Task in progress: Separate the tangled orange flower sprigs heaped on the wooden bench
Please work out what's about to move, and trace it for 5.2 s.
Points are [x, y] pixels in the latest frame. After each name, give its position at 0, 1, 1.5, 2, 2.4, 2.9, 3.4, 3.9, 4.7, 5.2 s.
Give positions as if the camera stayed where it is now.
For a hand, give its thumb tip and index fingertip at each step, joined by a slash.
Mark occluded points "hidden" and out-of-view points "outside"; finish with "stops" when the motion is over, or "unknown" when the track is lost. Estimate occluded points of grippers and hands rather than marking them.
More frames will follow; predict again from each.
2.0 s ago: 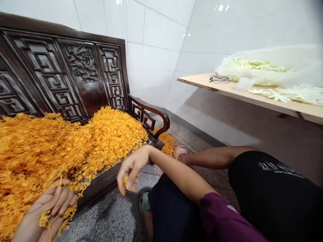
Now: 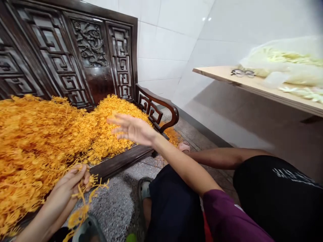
orange flower sprig: [85, 196] [110, 149] [101, 173] [91, 174] [82, 166] [83, 170] [83, 173] [84, 177] [85, 183] [80, 180]
right hand: [119, 125]/[115, 134] [107, 149]/[112, 141] [134, 130]/[135, 129] [121, 117]/[117, 122] [103, 156]/[103, 156] [127, 121]/[128, 124] [130, 111]/[122, 118] [115, 137]/[113, 141] [107, 167]/[126, 162] [104, 140]/[123, 145]

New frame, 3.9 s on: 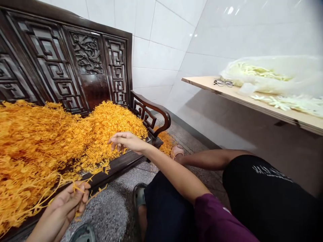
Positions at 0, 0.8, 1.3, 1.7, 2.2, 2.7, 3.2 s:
orange flower sprig: [78, 183] [80, 189] [75, 185] [56, 196] [62, 200] [54, 227] [51, 209]
left hand: [88, 188]/[89, 188] [96, 188]/[100, 194] [90, 181]/[95, 185] [88, 180]/[90, 184] [87, 181]/[90, 184] [71, 206]/[73, 210] [71, 188]/[71, 197]
right hand: [111, 142]/[109, 146] [103, 172]/[121, 166] [100, 145]/[118, 150] [98, 138]/[113, 147] [97, 141]/[115, 147] [122, 137]/[135, 144] [115, 120]/[110, 132]

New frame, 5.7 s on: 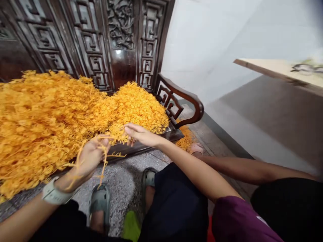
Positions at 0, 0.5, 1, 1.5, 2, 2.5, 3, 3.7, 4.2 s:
orange flower sprig: [100, 145] [115, 148] [108, 154] [92, 166] [88, 162] [100, 165] [89, 172] [90, 154] [103, 97]
left hand: [111, 140]/[111, 142] [122, 139]/[122, 140] [118, 146]/[118, 152] [102, 159]/[100, 162] [100, 157]/[99, 162] [116, 160]/[113, 164] [110, 163]/[107, 170] [101, 149]/[100, 144] [120, 100]/[115, 96]
right hand: [122, 131]/[121, 133] [127, 127]/[132, 129] [137, 141]/[139, 138] [153, 173]/[151, 172] [130, 125]/[129, 131] [123, 142]/[127, 145] [151, 108]/[154, 113] [124, 125]/[124, 128] [121, 124]/[125, 128]

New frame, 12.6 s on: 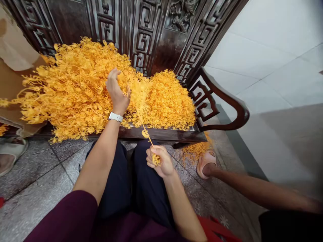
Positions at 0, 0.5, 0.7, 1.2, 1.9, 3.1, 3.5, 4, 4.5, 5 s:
orange flower sprig: [141, 120] [144, 137] [144, 141] [150, 159] [164, 149] [151, 141] [146, 131] [139, 136] [142, 136] [139, 138]
small orange flower sprig: hidden hidden [133, 95] [99, 14] hidden hidden hidden hidden hidden hidden
left hand: [132, 85]/[121, 74] [138, 97]/[135, 96] [131, 89]/[132, 89] [89, 23]/[83, 19] [182, 175]/[182, 167] [151, 144]/[150, 147] [147, 135]/[145, 136] [148, 136]/[147, 138] [157, 141]/[158, 141] [149, 141]/[153, 144]
right hand: [153, 150]/[158, 160] [165, 170]/[168, 181] [163, 179]/[168, 188] [165, 192]/[168, 202] [181, 169]/[175, 171] [217, 158]/[214, 172] [214, 227]/[198, 213] [183, 106]/[176, 105] [162, 138]/[160, 137] [160, 154]/[160, 164]

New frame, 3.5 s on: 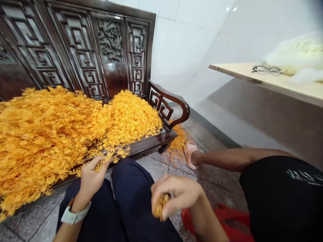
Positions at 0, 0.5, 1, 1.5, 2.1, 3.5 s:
orange flower sprig: [108, 158] [103, 165] [105, 164] [104, 168] [97, 161] [105, 170]
left hand: [110, 161]/[110, 162] [113, 162]/[114, 163] [121, 163]/[124, 161] [115, 166]/[120, 166] [107, 158]/[110, 155] [122, 170]/[129, 174]
right hand: [170, 227]/[162, 219] [130, 123]/[125, 124] [122, 158]/[122, 157] [127, 174]/[132, 184] [113, 192]/[129, 187] [127, 192]/[129, 195]

